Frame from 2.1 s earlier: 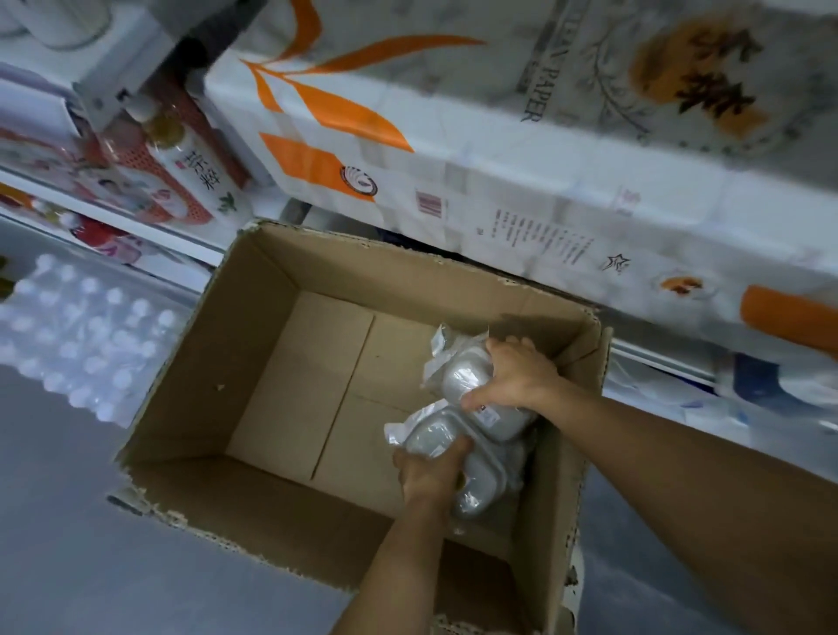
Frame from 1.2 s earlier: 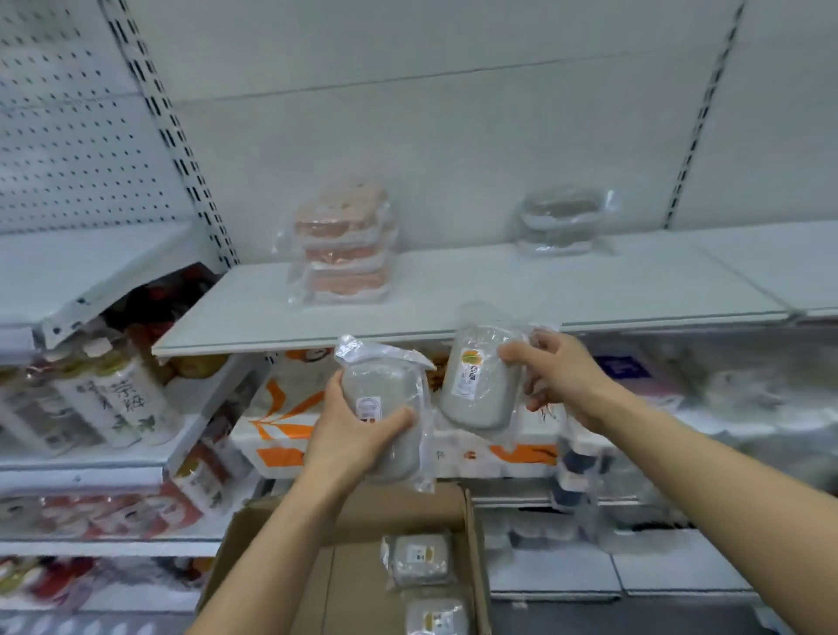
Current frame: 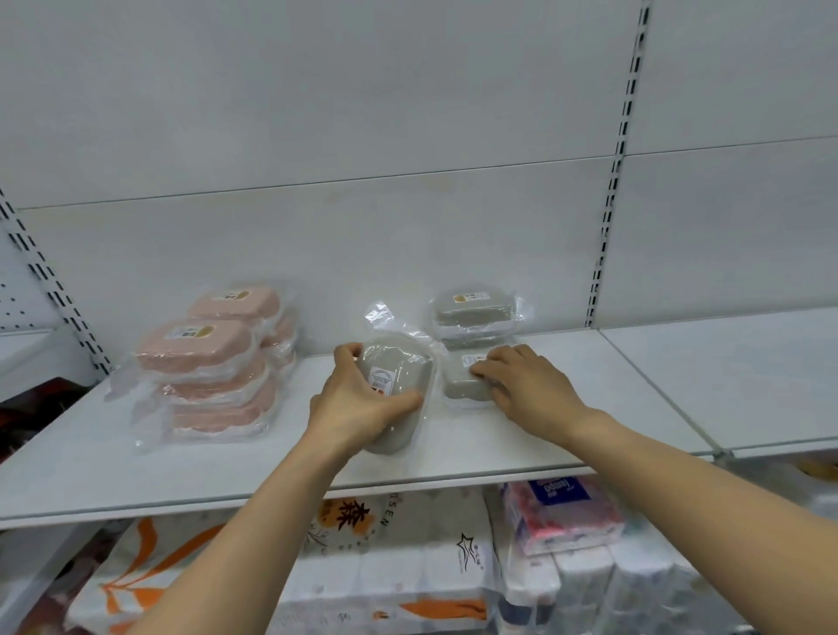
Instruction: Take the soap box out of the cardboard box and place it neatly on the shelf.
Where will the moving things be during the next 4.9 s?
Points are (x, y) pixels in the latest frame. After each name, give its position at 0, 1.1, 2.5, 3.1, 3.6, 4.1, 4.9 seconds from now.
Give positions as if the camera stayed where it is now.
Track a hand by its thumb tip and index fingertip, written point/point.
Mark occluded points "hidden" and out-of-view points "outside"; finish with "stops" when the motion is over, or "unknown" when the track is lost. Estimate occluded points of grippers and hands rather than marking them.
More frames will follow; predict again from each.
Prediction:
gray wrapped soap box: (474, 374) (488, 386) stops
gray wrapped soap box: (392, 390) (478, 347) hidden hidden hidden (484, 349) (484, 349)
gray wrapped soap box: hidden hidden outside outside outside (299, 558) (483, 263)
gray wrapped soap box: outside outside outside outside outside outside (402, 364)
left hand: (423, 395)/(368, 352) (464, 389)/(432, 350) outside outside outside (201, 634)/(209, 614) (383, 330)/(384, 338)
right hand: (491, 381)/(473, 365) (506, 388)/(487, 317) outside outside outside (333, 544)/(351, 535) (511, 250)/(520, 266)

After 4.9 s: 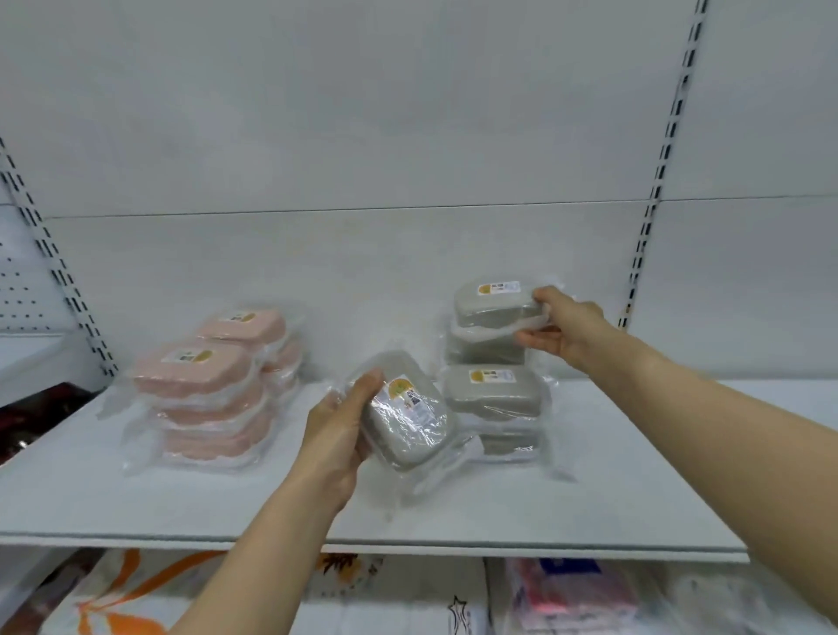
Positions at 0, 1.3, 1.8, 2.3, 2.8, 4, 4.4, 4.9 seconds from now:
gray wrapped soap box: (499, 304) (476, 316) stops
gray wrapped soap box: (401, 411) (492, 347) (488, 359) stops
left hand: (383, 374)/(385, 380) (455, 412)/(420, 387) (479, 415)/(452, 406) (569, 493)/(508, 427) outside outside outside outside
right hand: (529, 294)/(538, 310) (503, 377)/(489, 324) (504, 377)/(479, 340) (645, 460)/(627, 416) outside outside outside outside

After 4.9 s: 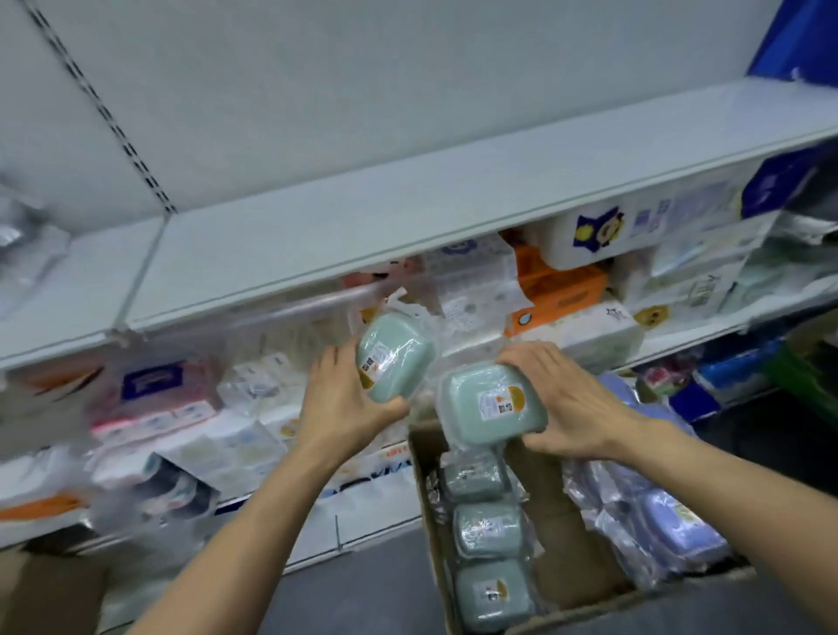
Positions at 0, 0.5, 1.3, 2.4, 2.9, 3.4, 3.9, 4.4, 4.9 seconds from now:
green wrapped soap box: (394, 355) (191, 230) (199, 195) stops
green wrapped soap box: (491, 403) (344, 216) (259, 131) (187, 163) stops
green wrapped soap box: (474, 477) (474, 477) (474, 477) (474, 477) (474, 477) (472, 462) (473, 471) (478, 454) (369, 384)
green wrapped soap box: (490, 530) (490, 530) (490, 530) (490, 530) (490, 530) (483, 516) (481, 525) (500, 510) (470, 428)
left hand: (409, 404)/(368, 344) (207, 274)/(151, 213) (192, 213)/(156, 168) (163, 213)/(153, 204) (408, 452)/(398, 424) (461, 477)/(448, 450) (475, 473)/(440, 469) (486, 452)/(459, 457) (359, 385)/(340, 392)
right hand: (522, 436)/(498, 358) (355, 254)/(344, 171) (251, 147)/(256, 101) (227, 186)/(220, 158) (472, 411)/(463, 381) (504, 530)/(490, 482) (495, 547)/(486, 490) (515, 539)/(502, 469) (489, 460)/(472, 387)

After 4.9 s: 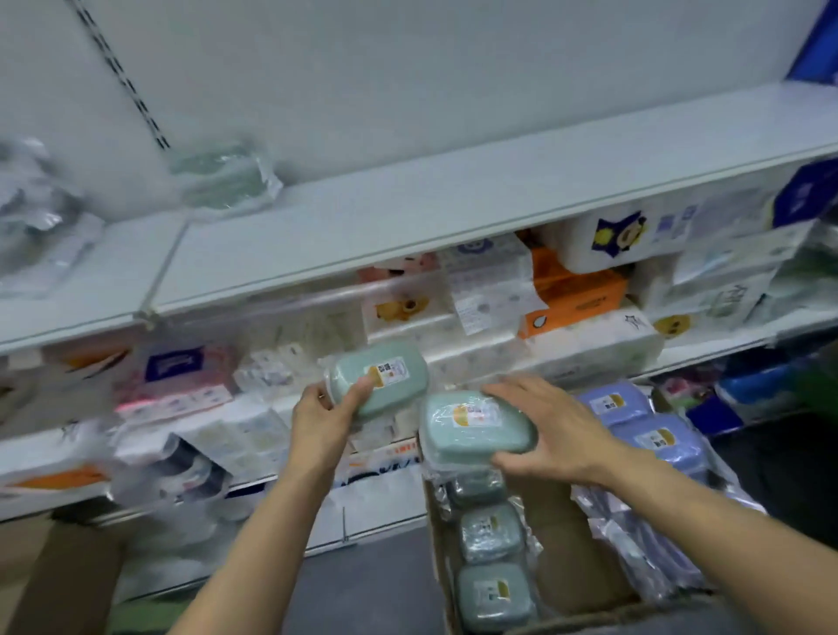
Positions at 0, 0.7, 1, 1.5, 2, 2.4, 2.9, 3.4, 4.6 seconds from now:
green wrapped soap box: (378, 377) (80, 244) (16, 218) (53, 209) (165, 182) (165, 180) (195, 188) (201, 185) (201, 185)
green wrapped soap box: (477, 426) (287, 215) (217, 216) (214, 228) stops
cardboard box with purple soap boxes: (570, 530) (570, 530) (570, 530) (570, 530) (570, 530) (570, 530) (570, 530) (570, 530) (547, 519)
left hand: (369, 377)/(350, 383) (27, 228)/(53, 260) outside outside/(25, 213) (84, 176)/(131, 193) (104, 173)/(133, 185) (171, 238)/(161, 236) (209, 275)/(189, 251) (418, 517)/(407, 508)
right hand: (494, 459)/(481, 386) (303, 251)/(303, 179) (230, 238)/(231, 184) (182, 186)/(193, 152) (188, 179)/(159, 149) (170, 199)/(131, 144) (195, 191)/(176, 162) (264, 231)/(265, 211) outside/(532, 634)

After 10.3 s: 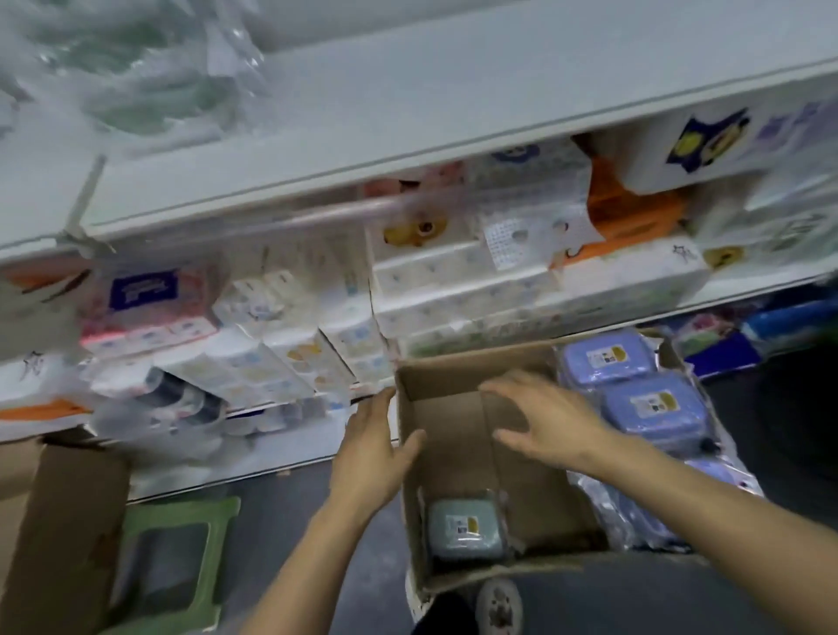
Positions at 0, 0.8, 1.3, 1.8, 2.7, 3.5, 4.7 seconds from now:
green wrapped soap box: (465, 529) (466, 476) (511, 449) (512, 437) (474, 128) outside hidden
green wrapped soap box: hidden hidden (484, 466) (480, 450) (354, 285) outside outside
left hand: (421, 427)/(393, 382) (412, 469)/(405, 425) (477, 453)/(466, 471) (487, 437)/(481, 436) (329, 254)/(337, 247) outside outside
right hand: (491, 430)/(477, 378) (468, 510)/(479, 450) (495, 465)/(525, 448) (518, 404)/(513, 423) (539, 56)/(492, 98) outside outside

